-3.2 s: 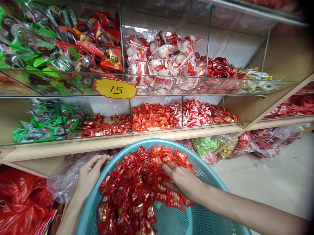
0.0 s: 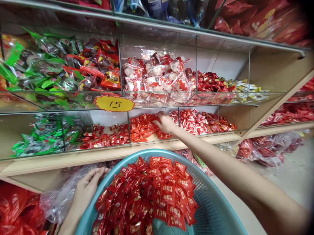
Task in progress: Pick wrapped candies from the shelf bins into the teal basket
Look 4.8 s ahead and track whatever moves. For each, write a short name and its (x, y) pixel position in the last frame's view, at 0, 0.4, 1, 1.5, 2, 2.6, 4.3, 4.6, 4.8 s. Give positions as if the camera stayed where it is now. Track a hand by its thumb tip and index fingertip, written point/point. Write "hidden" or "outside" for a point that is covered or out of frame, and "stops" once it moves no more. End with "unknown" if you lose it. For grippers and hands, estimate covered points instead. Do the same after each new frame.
orange-red wrapped candy: hidden hidden hidden hidden (151, 135) (162, 173) (187, 213) (177, 191) (170, 186)
left hand: (107, 168)/(108, 170) (107, 168)/(108, 170) (106, 168)/(108, 171) (105, 168)/(108, 171) (108, 167)/(108, 169) (123, 170)/(125, 170) (152, 226)/(152, 234) (82, 176)/(82, 174) (91, 182)/(90, 180)
right hand: (156, 120)/(155, 116) (150, 119)/(152, 120) (139, 117)/(141, 117) (139, 127)/(138, 126) (152, 139)/(147, 136) (164, 180)/(158, 170) (190, 222)/(180, 211) (179, 197)/(179, 194) (172, 191)/(172, 189)

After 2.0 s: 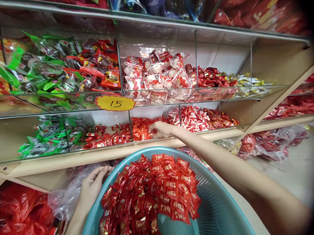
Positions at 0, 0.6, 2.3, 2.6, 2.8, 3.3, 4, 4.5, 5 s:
orange-red wrapped candy: (153, 133) (164, 170) (190, 207) (180, 187) (173, 182) (172, 179) hidden hidden hidden
orange-red wrapped candy: hidden hidden hidden hidden hidden hidden (162, 130) (185, 172) (169, 191)
left hand: (111, 166)/(111, 168) (126, 168)/(128, 167) (157, 220)/(157, 228) (86, 175)/(86, 173) (95, 181)/(94, 179) (94, 183)/(93, 180) (97, 183)/(103, 178) unknown
right hand: (153, 136)/(149, 134) (166, 177)/(160, 167) (193, 216)/(183, 206) (182, 192)/(182, 189) (175, 187)/(175, 185) (173, 182)/(175, 182) (163, 130)/(162, 133) (187, 170)/(188, 172) (172, 194)/(169, 198)

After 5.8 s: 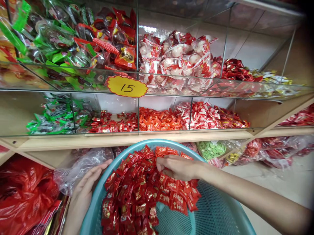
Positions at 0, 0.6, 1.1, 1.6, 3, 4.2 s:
orange-red wrapped candy: hidden hidden (151, 124) (163, 130) (163, 170) hidden
right hand: (167, 170)/(161, 172) (163, 147)/(160, 149) (149, 123)/(150, 126) (166, 126)/(167, 129) (169, 173)/(165, 172) (144, 123)/(144, 120)

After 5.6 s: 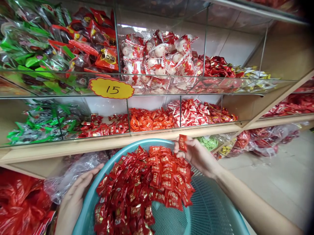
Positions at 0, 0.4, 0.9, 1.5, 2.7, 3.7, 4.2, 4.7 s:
orange-red wrapped candy: (183, 143) (171, 160) (164, 158) (164, 158) hidden hidden hidden hidden
right hand: (183, 143)/(178, 144) (175, 163)/(168, 160) (169, 160)/(167, 161) (167, 164)/(165, 159) (186, 170)/(185, 174) (184, 170)/(181, 172) (170, 147)/(174, 150) (159, 125)/(153, 124)

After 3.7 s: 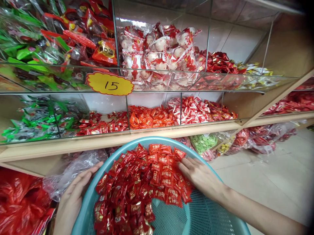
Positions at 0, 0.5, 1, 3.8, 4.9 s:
orange-red wrapped candy: hidden hidden hidden (182, 140) (179, 147)
right hand: (184, 167)/(181, 169) (170, 145)/(174, 148) (159, 122)/(153, 122) (184, 141)/(186, 142) (178, 149)/(175, 147)

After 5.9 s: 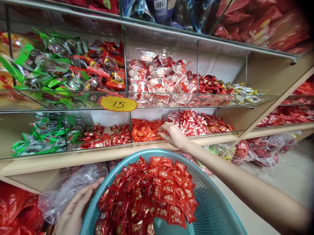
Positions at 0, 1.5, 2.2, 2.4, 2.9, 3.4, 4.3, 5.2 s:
orange-red wrapped candy: (161, 130) (169, 164) (167, 172) (166, 171) hidden hidden hidden hidden
orange-red wrapped candy: hidden hidden hidden hidden hidden (150, 130) (156, 137) (155, 166)
right hand: (159, 133)/(159, 134) (171, 168)/(170, 167) (166, 177)/(169, 174) (165, 174)/(168, 173) (159, 163)/(164, 161) (153, 135)/(148, 135) (153, 141)/(151, 139) (155, 172)/(155, 167)

